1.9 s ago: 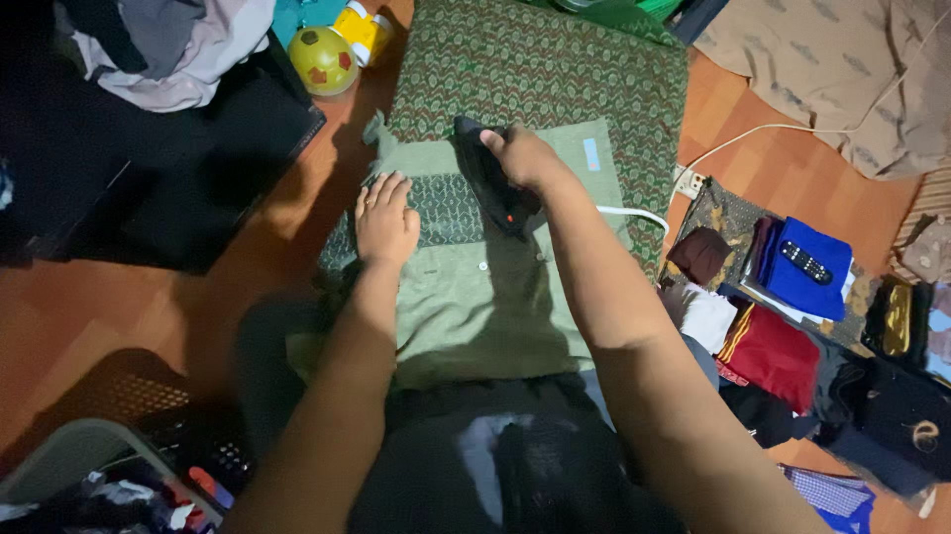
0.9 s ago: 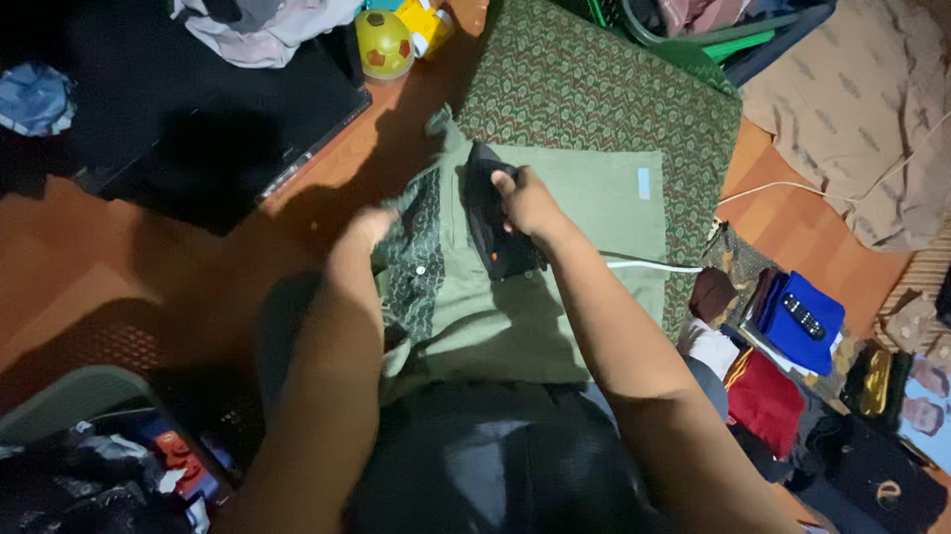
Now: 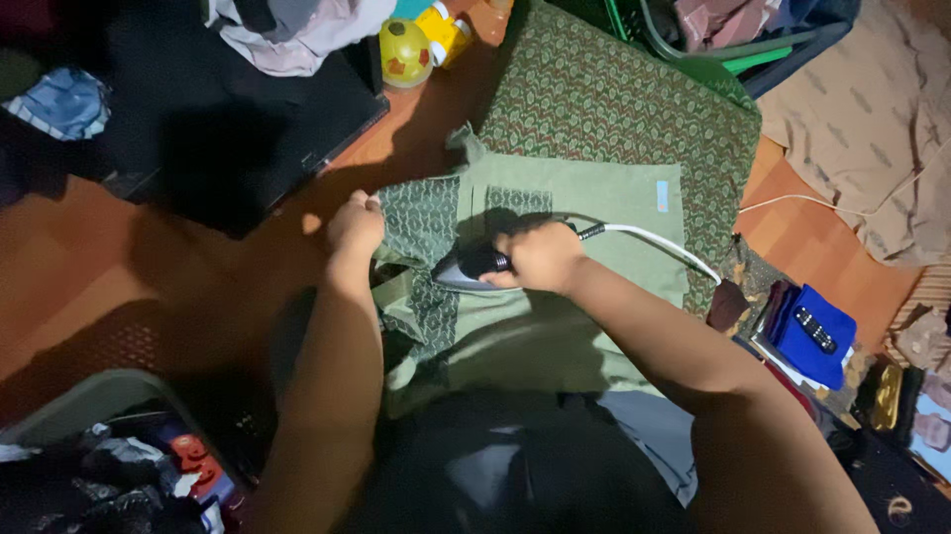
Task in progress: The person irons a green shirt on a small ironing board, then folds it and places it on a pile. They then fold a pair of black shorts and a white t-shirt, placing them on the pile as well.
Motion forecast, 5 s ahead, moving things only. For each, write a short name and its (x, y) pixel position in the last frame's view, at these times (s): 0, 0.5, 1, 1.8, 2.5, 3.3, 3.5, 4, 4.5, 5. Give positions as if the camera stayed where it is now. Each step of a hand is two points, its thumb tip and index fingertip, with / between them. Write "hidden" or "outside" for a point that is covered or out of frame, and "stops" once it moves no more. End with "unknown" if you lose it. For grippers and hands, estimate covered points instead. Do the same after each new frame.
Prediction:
green shirt with patterned panels: (528, 297) (527, 286) (517, 287) (547, 311) (641, 259) (597, 345) (589, 325) (735, 149) (525, 278) (524, 283)
black corded iron: (498, 263) (523, 194) (667, 201) (790, 239) (833, 278) stops
left hand: (373, 197)/(367, 205) (377, 201)/(369, 206) (359, 190)/(354, 191) (414, 194)/(417, 165) outside (487, 302)/(519, 278) (494, 235)/(512, 216) (523, 43)/(512, 10) (367, 336)/(376, 315) (513, 326)/(524, 282)
right hand: (486, 287)/(517, 253) (505, 186)/(542, 171) (647, 172)/(681, 178) (677, 191)/(720, 157) (761, 336)/(760, 286) (738, 462)/(707, 408) (745, 321)/(717, 301) (945, 262)/outside (618, 413)/(619, 407) (633, 266)/(652, 249)

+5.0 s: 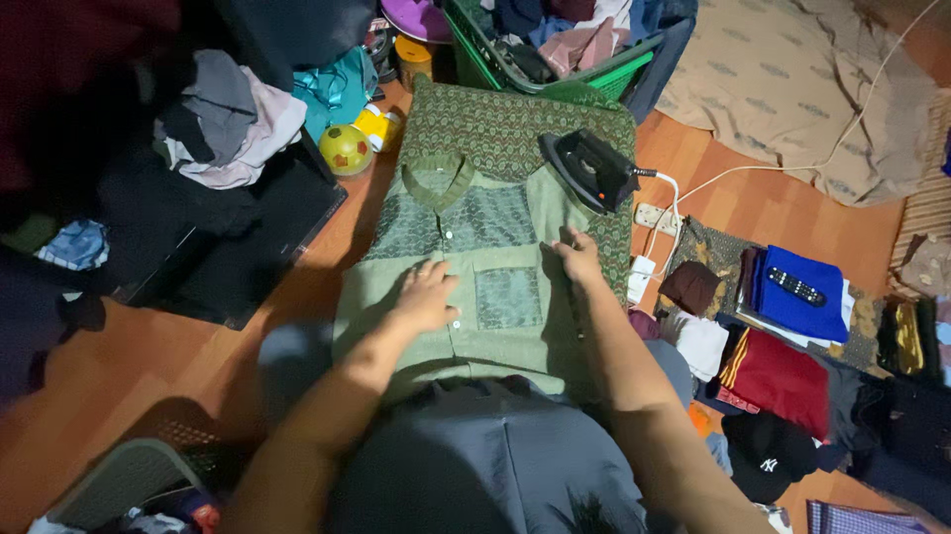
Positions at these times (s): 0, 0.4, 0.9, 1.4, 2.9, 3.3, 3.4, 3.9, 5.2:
green shirt with patterned panels: (464, 282) (465, 273) (455, 269) (457, 257) (458, 277) (452, 276) (450, 274) (451, 281) (460, 272)
black corded iron: (590, 169) (590, 169) (590, 169) (589, 141) (550, 240) (531, 227) (524, 234) (523, 240) (543, 146)
left hand: (458, 315)/(457, 277) (475, 305)/(467, 272) (535, 320)/(564, 306) (515, 330)/(522, 317) (479, 195)/(479, 177) (494, 280)/(489, 263) (490, 283)/(483, 264) (491, 290)/(480, 262) (497, 283)/(488, 257)
right hand: (552, 240)/(563, 222) (567, 278)/(576, 267) (580, 250)/(589, 253) (585, 182)/(591, 161) (550, 231)/(575, 231) (523, 203)/(544, 205) (514, 215)/(537, 217) (519, 219)/(541, 217) (588, 212)/(606, 215)

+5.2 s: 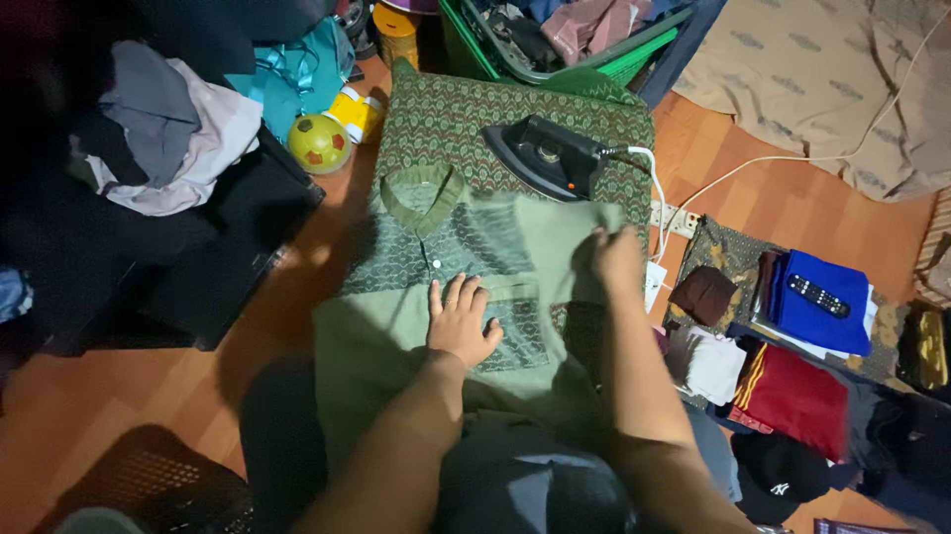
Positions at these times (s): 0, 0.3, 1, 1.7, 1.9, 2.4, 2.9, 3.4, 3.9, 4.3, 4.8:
green shirt with patterned panels: (453, 304) (454, 304) (450, 297) (444, 293) (445, 294) (441, 288) (440, 296) (470, 316) (541, 302) (525, 324) (494, 296)
black corded iron: (547, 157) (547, 157) (541, 134) (498, 189) (497, 181) (499, 148) (547, 130) (547, 130) (547, 130) (547, 130) (538, 126)
left hand: (494, 324)/(483, 293) (496, 324)/(494, 292) (501, 316)/(495, 295) (502, 316)/(494, 299) (503, 317)/(495, 298) (503, 315)/(493, 298) (501, 317)/(492, 300) (543, 393)/(539, 321) (612, 486)/(624, 411) (443, 311)/(428, 312) (433, 314)/(426, 324)
right hand: (598, 232)/(618, 235) (628, 226)/(645, 223) (518, 112)/(563, 107) (473, 197)/(510, 174) (473, 179)/(510, 156) (471, 132)/(508, 114) (595, 193)/(631, 184) (656, 208)/(635, 216) (750, 255)/(771, 256) (594, 191)/(620, 152) (522, 108)/(546, 84)

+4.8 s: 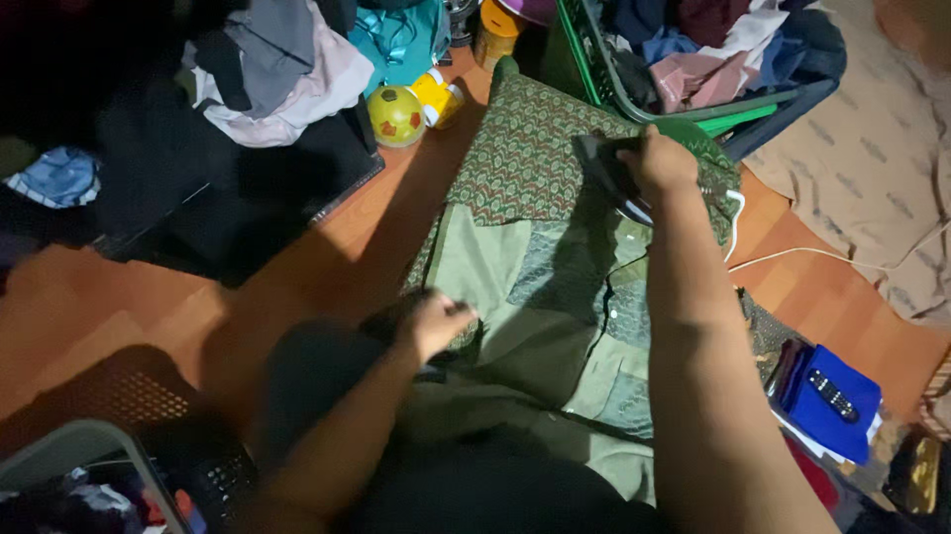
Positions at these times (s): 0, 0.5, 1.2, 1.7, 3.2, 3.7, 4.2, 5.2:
green shirt with patterned panels: (550, 326) (553, 329) (542, 321) (540, 326) (547, 320) (524, 320) (523, 321) (475, 293)
black corded iron: (624, 175) (570, 271) (545, 221) (530, 246) (442, 221) (474, 198) (521, 214) (660, 131)
left hand: (471, 318)/(458, 324) (454, 266)/(440, 261) (442, 281)/(440, 272) (450, 251)/(441, 226) (387, 241)/(350, 226) (437, 254)/(408, 227) (433, 244)/(415, 230) (376, 214)/(361, 202)
right hand: (621, 155)/(650, 140) (574, 297)/(596, 267) (539, 225)/(570, 204) (530, 255)/(554, 229) (420, 210)/(445, 195) (461, 198)/(482, 182) (510, 200)/(543, 191) (675, 135)/(693, 145)

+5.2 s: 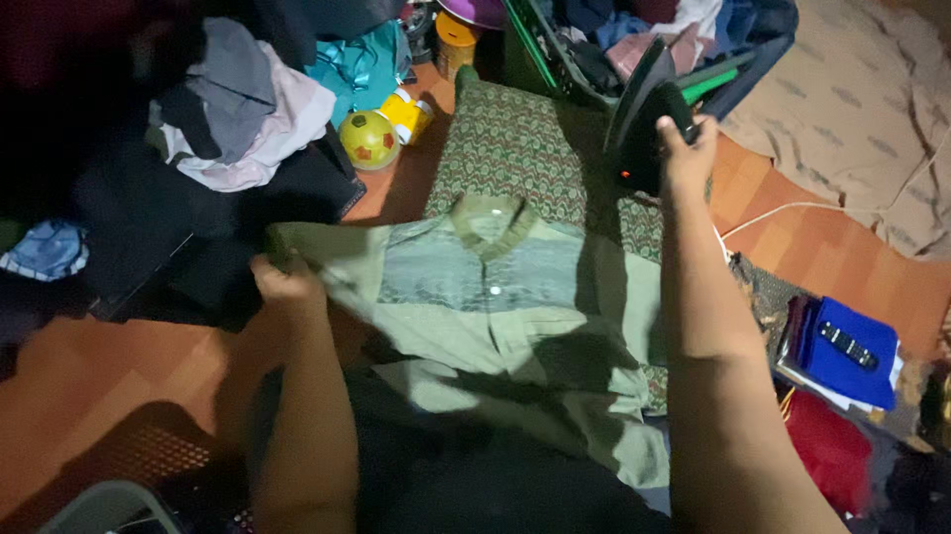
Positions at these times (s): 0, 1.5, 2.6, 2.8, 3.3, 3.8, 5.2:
green shirt with patterned panels: (490, 319) (533, 369) (516, 391) (540, 372) (540, 342) (612, 130) (536, 277)
black corded iron: (646, 126) (647, 198) stops
left hand: (380, 255)/(363, 246) (544, 288)/(536, 267) (398, 209)/(396, 210) (363, 198)/(368, 189) (383, 176)/(381, 179) outside (406, 319)/(389, 294)
right hand: (662, 124)/(682, 131) (659, 226)/(704, 213) (708, 444)/(680, 410) (751, 437)/(727, 401) (801, 383)/(768, 366) outside (671, 339)/(705, 334)

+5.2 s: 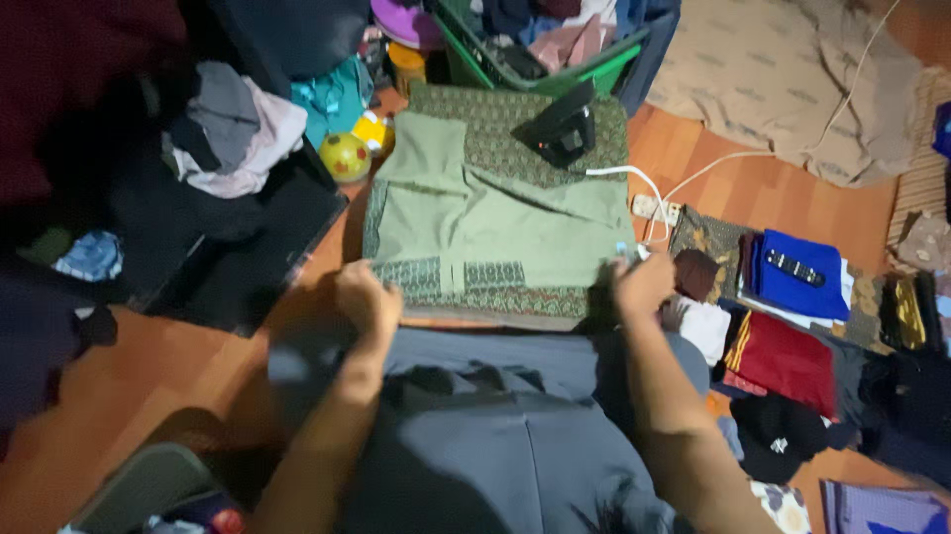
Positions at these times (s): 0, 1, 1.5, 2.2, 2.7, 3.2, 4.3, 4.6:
green shirt with patterned panels: (490, 223) (485, 229) (489, 231) (488, 235) stops
left hand: (389, 286)/(369, 267) (438, 289)/(420, 265) (438, 290)/(420, 265) (437, 290)/(419, 264) (366, 240)/(347, 242) (375, 246)/(374, 249) (393, 241)/(374, 227) (396, 232)/(370, 218)
right hand: (622, 259)/(649, 248) (539, 283)/(572, 257) (539, 286)/(571, 259) (536, 290)/(568, 264) (538, 295)/(570, 267) (539, 296)/(570, 267) (545, 289)/(561, 260) (553, 248)/(555, 224)

